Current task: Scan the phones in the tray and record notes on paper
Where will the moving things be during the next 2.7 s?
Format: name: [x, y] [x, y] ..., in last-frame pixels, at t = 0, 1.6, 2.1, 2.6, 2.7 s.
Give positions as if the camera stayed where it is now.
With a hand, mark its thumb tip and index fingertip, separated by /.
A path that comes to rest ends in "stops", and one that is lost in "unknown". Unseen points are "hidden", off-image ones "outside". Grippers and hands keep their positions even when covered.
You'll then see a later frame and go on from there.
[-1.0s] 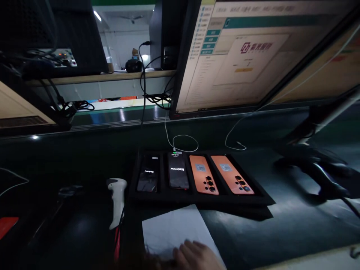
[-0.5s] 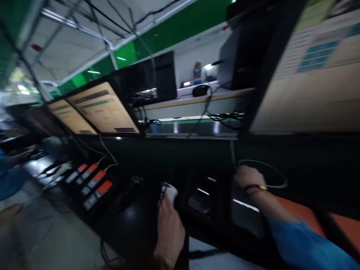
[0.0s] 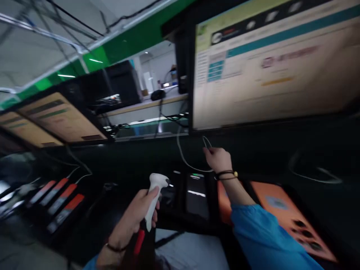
white barcode scanner: [154, 197] hidden [147, 200] stops
white charging cable: [192, 168] [210, 170] stops
orange-backed smartphone: [224, 202] [224, 202] [239, 197] [243, 192] [243, 191]
right hand: [206, 150]/[205, 156] [239, 183]/[254, 192] [237, 168]/[243, 176] [244, 150]/[242, 158] [244, 150]/[242, 159]

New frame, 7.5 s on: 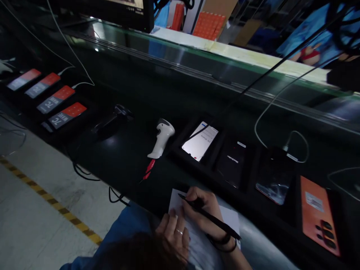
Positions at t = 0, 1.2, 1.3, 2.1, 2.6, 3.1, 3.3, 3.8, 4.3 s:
black pen: [209, 217] [209, 213] [213, 215] [219, 218] [222, 219] [230, 223] [260, 242] [263, 242] [265, 243]
right hand: [184, 199]/[191, 206] [184, 196]/[195, 205] [187, 196]/[197, 206] [195, 198]/[205, 211] [198, 198]/[207, 211] [204, 202]/[214, 216] [223, 211]/[236, 226] [231, 213]/[243, 229] [232, 214]/[243, 230]

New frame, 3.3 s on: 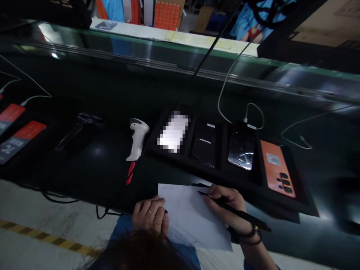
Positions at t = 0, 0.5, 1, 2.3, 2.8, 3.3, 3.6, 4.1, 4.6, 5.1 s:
black pen: [234, 211] [237, 211] [239, 210] [240, 211] [240, 212] [241, 213] [255, 232] [202, 211] [200, 210] [200, 209]
white sheet of paper: [193, 216] [193, 216] [193, 216] [193, 216] [193, 216] [193, 216] [200, 216] [200, 208] stops
left hand: [162, 211]/[164, 211] [166, 209]/[165, 209] [168, 208]/[167, 210] [168, 210]/[167, 210] [167, 210]/[166, 211] [168, 209]/[168, 211] [171, 212]/[172, 211] [167, 217]/[170, 216] stops
right hand: [202, 193]/[215, 204] [209, 193]/[221, 204] [210, 193]/[221, 204] [212, 194]/[223, 204] [212, 196]/[226, 206] [212, 196]/[226, 207] [208, 201]/[219, 212] [181, 196]/[189, 204] [179, 195]/[187, 205] [179, 194]/[187, 205]

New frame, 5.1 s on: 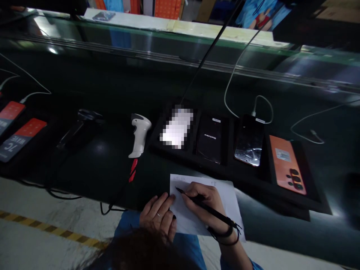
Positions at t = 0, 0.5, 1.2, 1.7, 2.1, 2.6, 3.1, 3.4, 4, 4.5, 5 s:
black pen: [206, 207] [209, 208] [209, 208] [211, 209] [212, 209] [213, 209] [215, 208] [216, 208] [217, 208] stops
right hand: [184, 192]/[192, 203] [185, 193]/[195, 202] [185, 192]/[196, 203] [186, 193]/[198, 204] [188, 193]/[198, 203] [188, 194]/[200, 205] [190, 192]/[202, 204] [191, 193]/[203, 204] [192, 192]/[204, 204] stops

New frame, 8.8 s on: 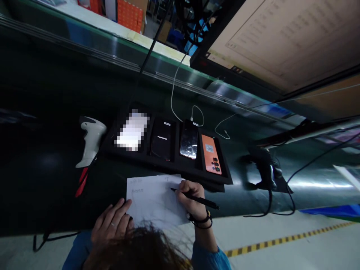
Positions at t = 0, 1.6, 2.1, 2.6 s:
black pen: [195, 198] [198, 224] [198, 244] outside
right hand: [176, 190]/[188, 197] [183, 216]/[175, 215] unknown

